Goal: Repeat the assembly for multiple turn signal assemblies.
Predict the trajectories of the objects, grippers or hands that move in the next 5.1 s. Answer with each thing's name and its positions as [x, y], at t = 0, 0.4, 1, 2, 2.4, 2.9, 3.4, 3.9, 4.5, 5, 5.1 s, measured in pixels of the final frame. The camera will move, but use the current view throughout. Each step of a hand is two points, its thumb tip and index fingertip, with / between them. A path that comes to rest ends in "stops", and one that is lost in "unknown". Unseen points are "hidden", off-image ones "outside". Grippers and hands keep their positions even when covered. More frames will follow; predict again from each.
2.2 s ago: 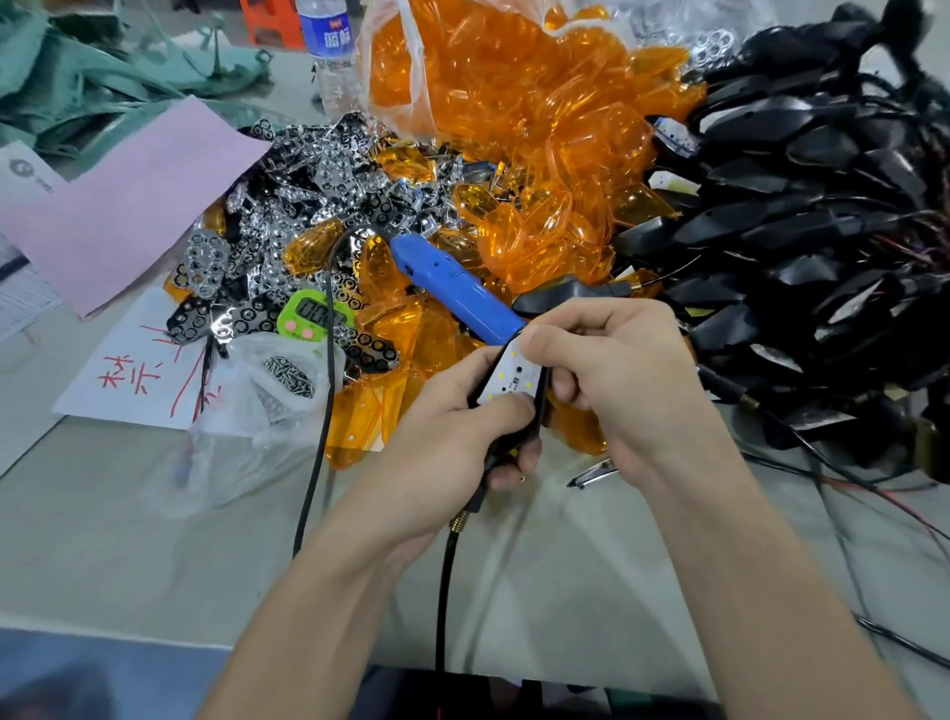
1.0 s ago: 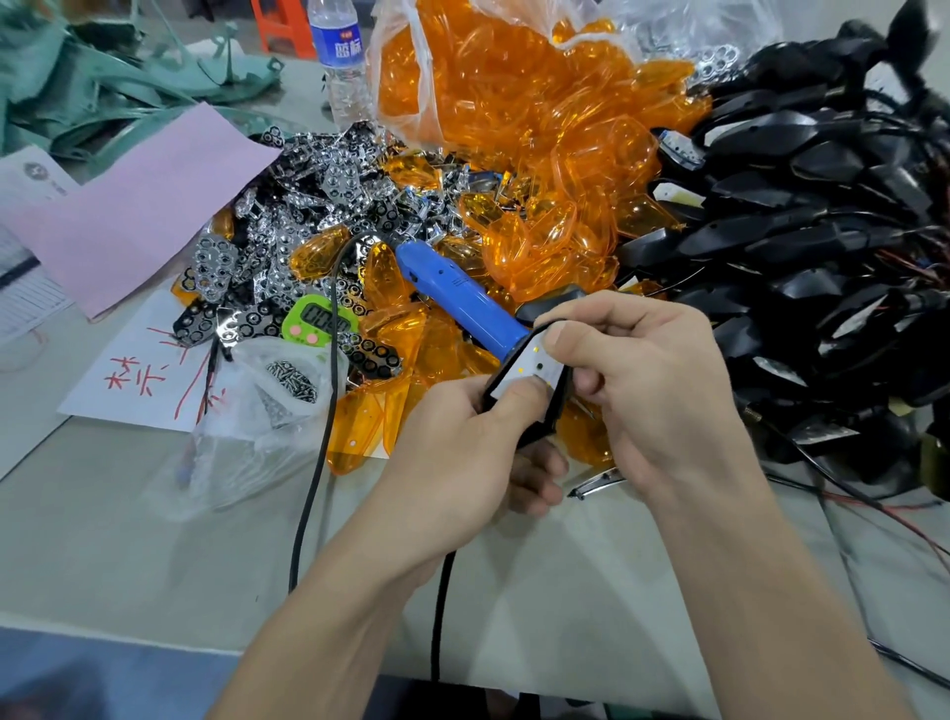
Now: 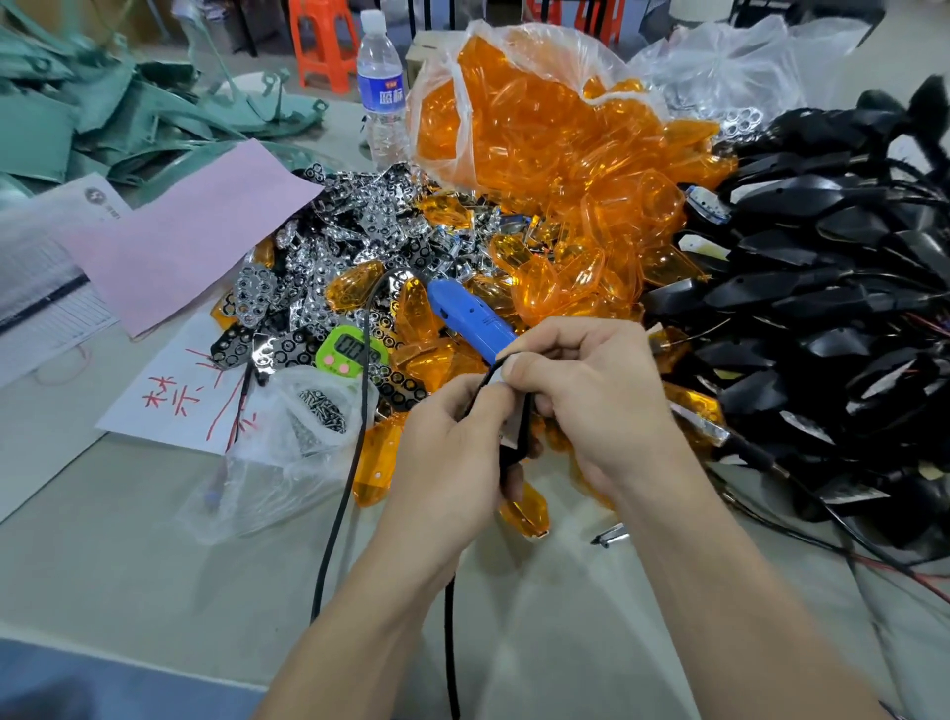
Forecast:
black turn signal housing with white LED board and cable: [512, 416] [406, 392] [365, 360] [420, 372] [409, 370] [385, 349] [375, 341] [367, 336] [413, 355] [453, 356] [455, 355]
left hand: [506, 384]/[528, 412] [399, 352]/[410, 315] [363, 336]/[385, 308] [417, 350]/[442, 321] [402, 344]/[427, 315] [380, 328]/[401, 297] [368, 318]/[391, 289] [360, 307]/[381, 280] [405, 334]/[425, 302] [446, 337]/[470, 307] [450, 338]/[472, 307]
right hand: [507, 371]/[500, 368] [407, 348]/[416, 333] [373, 387]/[356, 401] [427, 394]/[402, 452] [449, 421]/[387, 486] [412, 505]/[373, 547] [394, 509]/[378, 500] [416, 507]/[400, 518] [420, 412]/[408, 436] [441, 380]/[432, 416] [443, 378]/[438, 414]

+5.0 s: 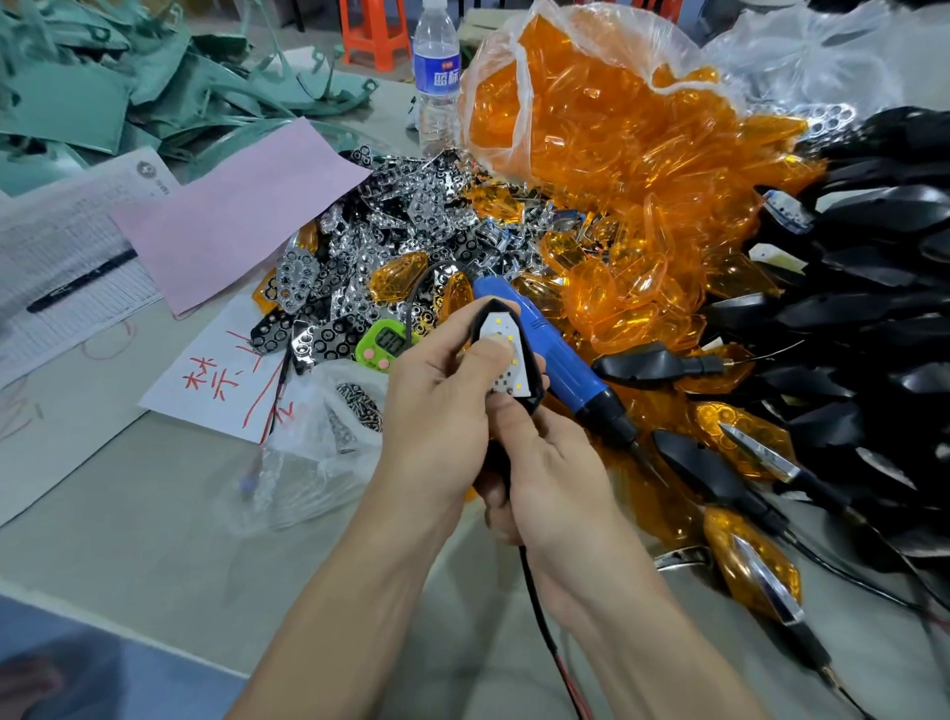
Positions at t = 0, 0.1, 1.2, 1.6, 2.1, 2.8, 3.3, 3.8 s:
black turn signal housing with white LED board and cable: [506, 368] [510, 368] [481, 364] [491, 371] [504, 377] [521, 378] [544, 376] [556, 371]
orange lens cover: [398, 278] [398, 278] [398, 278] [398, 278] [398, 278] [405, 274] [389, 252] [367, 299]
left hand: [500, 347]/[530, 317] [505, 349]/[532, 317] [473, 327]/[509, 309] [481, 342]/[510, 315] [491, 340]/[517, 321] [381, 283]/[397, 264] [387, 268]/[378, 254] [358, 286]/[363, 305]
right hand: [490, 392]/[481, 432] [493, 390]/[487, 430] [491, 509]/[458, 483] [512, 451]/[498, 464] [520, 447]/[485, 461] [543, 459]/[502, 464] [563, 446]/[525, 454] [580, 440]/[533, 445]

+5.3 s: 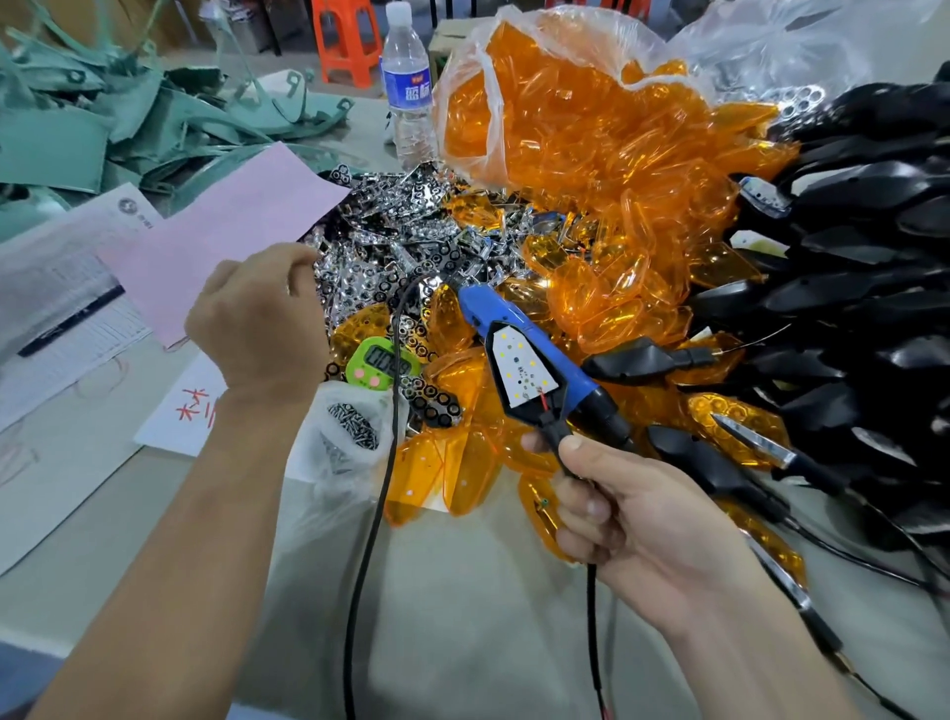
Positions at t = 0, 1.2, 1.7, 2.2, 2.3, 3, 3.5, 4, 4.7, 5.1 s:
black turn signal housing with white LED board and cable: [525, 379] [543, 419] [538, 427] [534, 430] [533, 431] [550, 430] [545, 428] [543, 431] stops
left hand: [295, 255]/[311, 249] [498, 390]/[507, 351] [515, 368]/[530, 345] [494, 374]/[514, 352] [503, 380]/[524, 353] [511, 367]/[534, 337] [492, 385]/[517, 328] [489, 372]/[500, 351] [485, 363]/[487, 352] [479, 365]/[487, 357]
right hand: [557, 448]/[516, 452] [581, 474]/[535, 481] [571, 480]/[525, 486] [568, 478]/[524, 488] [568, 479]/[524, 490] [585, 481]/[537, 489] [581, 479]/[535, 486] [576, 480]/[534, 491] stops

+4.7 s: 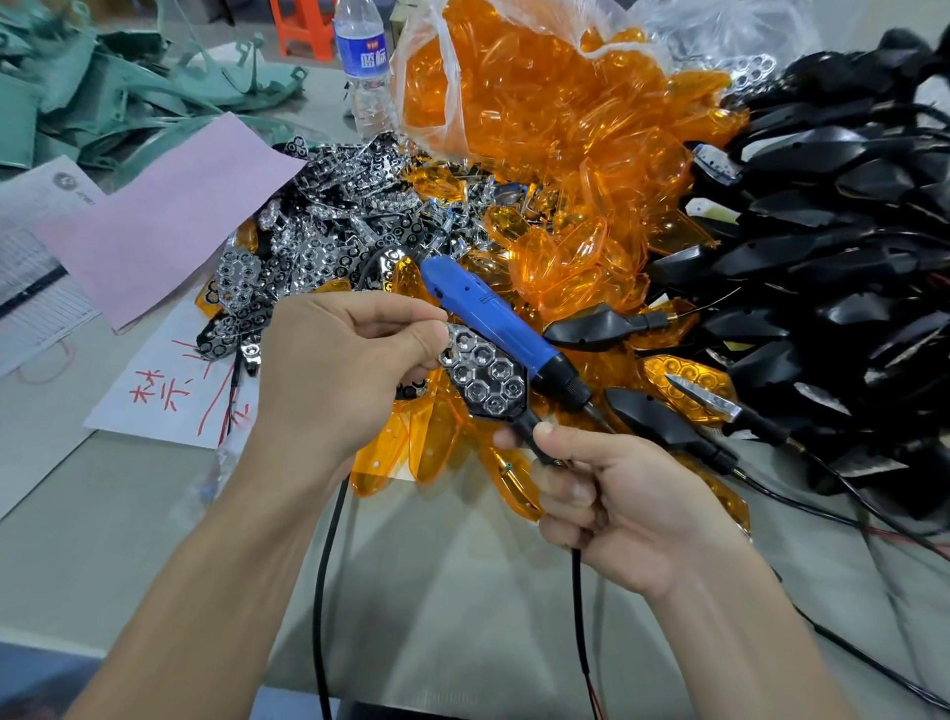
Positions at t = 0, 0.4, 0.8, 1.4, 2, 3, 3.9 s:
black turn signal housing with white LED board and cable: [499, 392] [497, 396] [494, 396] [492, 401] [493, 404] [493, 413] [487, 407]
chrome honeycomb reflector: [484, 373] [479, 375] [476, 377] [476, 383] [478, 385] [480, 396] [471, 386]
left hand: [441, 326]/[442, 314] [436, 329]/[442, 318] [436, 331]/[438, 317] [432, 336]/[437, 324] [449, 338]/[448, 320] [443, 349]/[479, 349] [438, 327]/[447, 321]
right hand: [529, 437]/[491, 448] [530, 439]/[492, 452] [525, 437]/[488, 451] [524, 446]/[483, 457] [522, 448]/[485, 464] [524, 463]/[484, 473] [518, 449]/[479, 459]

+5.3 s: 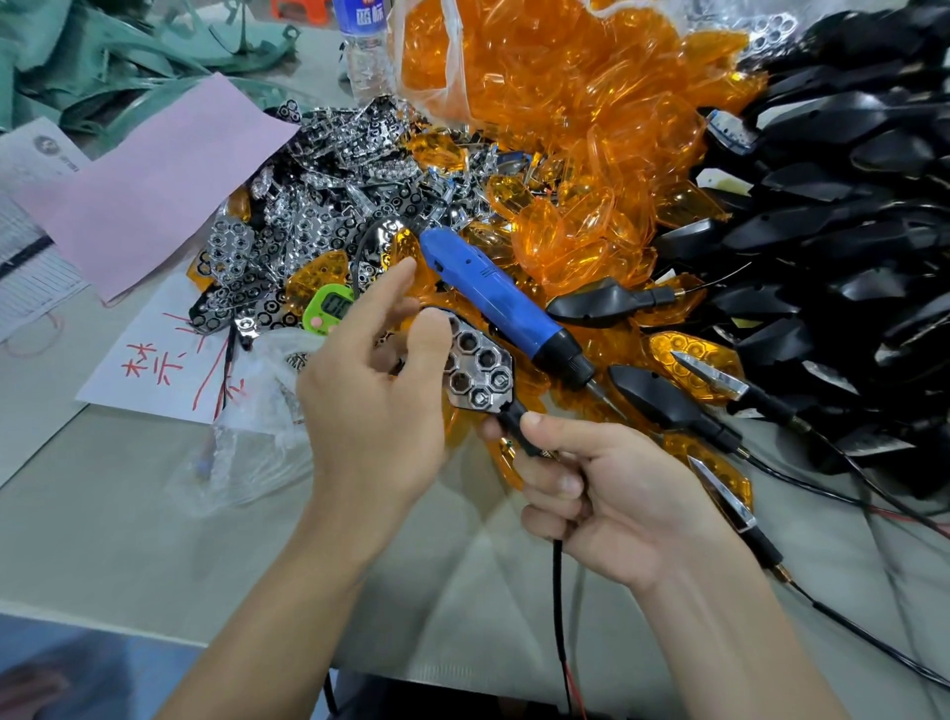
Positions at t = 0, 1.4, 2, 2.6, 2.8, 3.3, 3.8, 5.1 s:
black turn signal housing with white LED board and cable: [490, 386] [486, 387] [504, 377] [494, 370] [493, 371] [494, 376] [491, 385] [510, 364]
chrome honeycomb reflector: [473, 365] [474, 364] [497, 351] [479, 343] [475, 349] [478, 356] [470, 365] [494, 339]
left hand: [428, 309]/[412, 259] [475, 327]/[488, 316] [506, 373]/[516, 307] [483, 353]/[480, 264] [488, 358]/[475, 278] [478, 333]/[473, 283] [501, 405]/[511, 324] [464, 322]/[479, 261]
right hand: [514, 424]/[476, 439] [511, 368]/[494, 464] [530, 381]/[509, 465] [535, 384]/[489, 448] [534, 387]/[494, 439] [532, 395]/[499, 443] [522, 391]/[495, 452] [546, 386]/[520, 444]

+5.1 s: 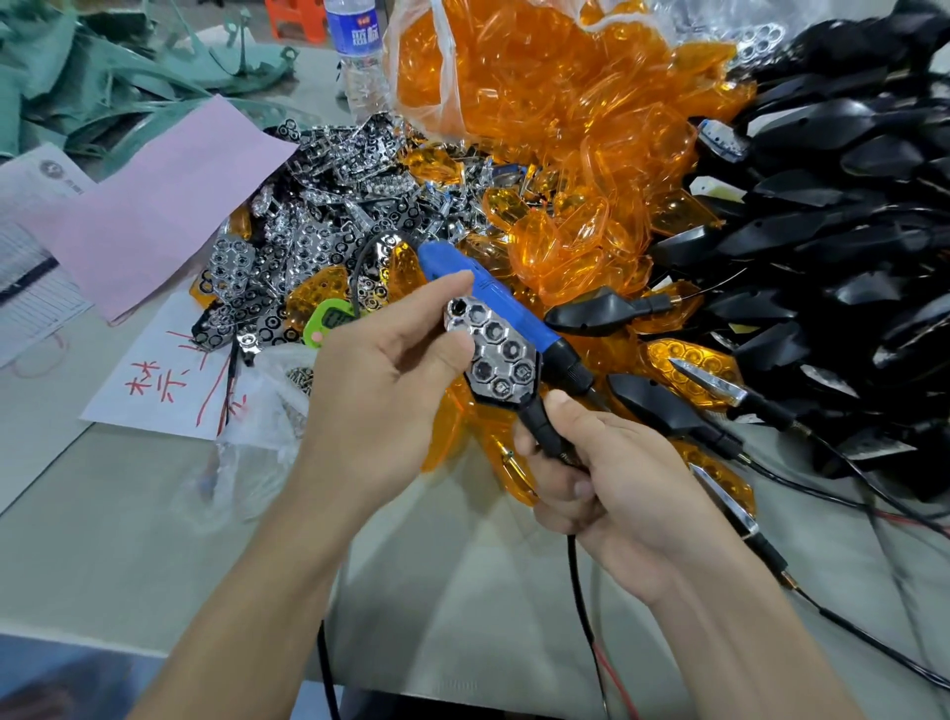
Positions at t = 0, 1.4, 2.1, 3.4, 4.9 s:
black turn signal housing with white LED board and cable: [508, 376] [474, 386] [474, 365] [464, 373] [513, 374]
chrome honeycomb reflector: [491, 352] [462, 365] [460, 339] [444, 352] [503, 354]
left hand: [461, 336]/[474, 276] [445, 279]/[480, 318] [474, 291]/[490, 312] [483, 364]/[473, 329] [508, 381]/[522, 337]
right hand: [544, 397]/[519, 455] [506, 418]/[471, 456] [503, 398]/[480, 449] [507, 392]/[477, 448] [543, 402]/[515, 445]

